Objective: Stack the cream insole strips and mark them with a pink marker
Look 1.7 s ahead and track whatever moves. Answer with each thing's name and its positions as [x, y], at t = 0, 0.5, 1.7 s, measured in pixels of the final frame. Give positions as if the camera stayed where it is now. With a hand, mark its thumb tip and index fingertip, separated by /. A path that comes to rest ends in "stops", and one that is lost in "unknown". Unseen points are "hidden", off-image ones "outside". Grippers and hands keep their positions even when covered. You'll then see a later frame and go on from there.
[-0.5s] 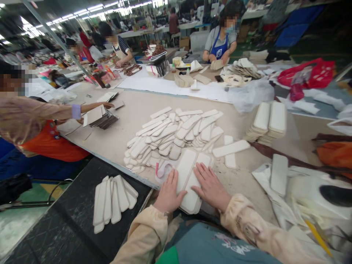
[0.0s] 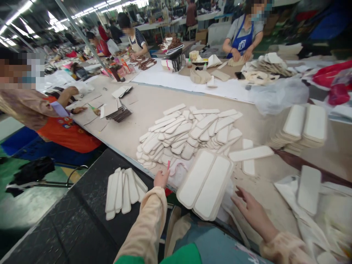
pink and white ribbon: [168, 166] hidden [177, 147]
right hand: [232, 198]/[234, 188] [231, 208]/[233, 215] [254, 193]/[246, 194]

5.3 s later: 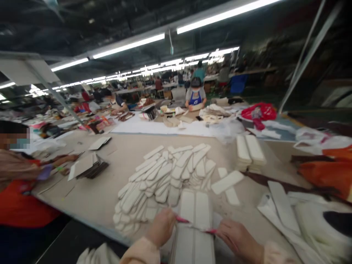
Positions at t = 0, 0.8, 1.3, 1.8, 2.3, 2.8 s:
pink and white ribbon: [195, 227] [197, 230] [201, 234] [203, 234] [204, 219] [203, 215]
left hand: [178, 225]/[175, 231] [177, 203]/[174, 213] [180, 202]/[179, 214] [178, 197]/[176, 211] [207, 225]/[206, 230] [205, 218]/[203, 230]
right hand: [216, 239]/[219, 247] [204, 225]/[214, 244] [214, 231]/[222, 254] [216, 236]/[224, 258] [203, 211]/[207, 227] [205, 215]/[203, 215]

